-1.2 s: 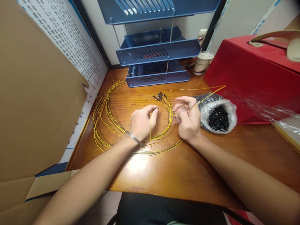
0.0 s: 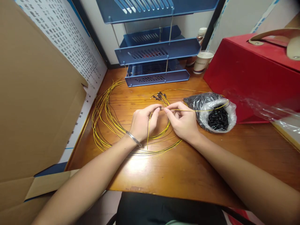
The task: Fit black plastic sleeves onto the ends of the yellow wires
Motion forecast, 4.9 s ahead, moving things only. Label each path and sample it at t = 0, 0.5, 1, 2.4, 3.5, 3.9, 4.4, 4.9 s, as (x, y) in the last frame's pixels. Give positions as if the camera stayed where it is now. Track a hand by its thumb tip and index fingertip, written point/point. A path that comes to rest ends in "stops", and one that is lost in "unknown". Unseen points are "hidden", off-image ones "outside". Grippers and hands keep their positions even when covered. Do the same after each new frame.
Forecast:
single yellow wire: (187, 111) (187, 111) (186, 110) (184, 108) (182, 108) (182, 108) (181, 106) (180, 106)
left hand: (160, 110)/(163, 107) (162, 110)/(163, 108) (153, 98)/(160, 101) (159, 109)/(159, 110) stops

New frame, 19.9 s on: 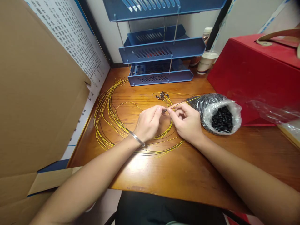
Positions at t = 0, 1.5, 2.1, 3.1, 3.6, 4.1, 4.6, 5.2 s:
right hand: (168, 110)/(170, 112) (168, 111)/(170, 113) (168, 110)/(169, 111) (168, 111)/(168, 113) (169, 110)/(169, 111) (168, 111)/(169, 111) (170, 109)/(172, 104) (169, 112)/(167, 112)

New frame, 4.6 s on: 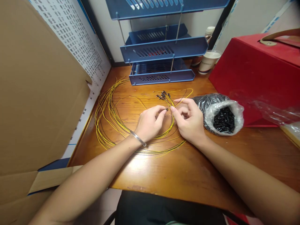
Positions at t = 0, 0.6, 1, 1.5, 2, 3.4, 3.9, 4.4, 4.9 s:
right hand: (171, 109)/(173, 103) (170, 112)/(169, 112) (170, 111)/(170, 110) (168, 112)/(168, 113) (168, 111)/(168, 112) (168, 112)/(169, 112) (170, 109)/(176, 93) (173, 109)/(189, 84) (172, 107)/(191, 82)

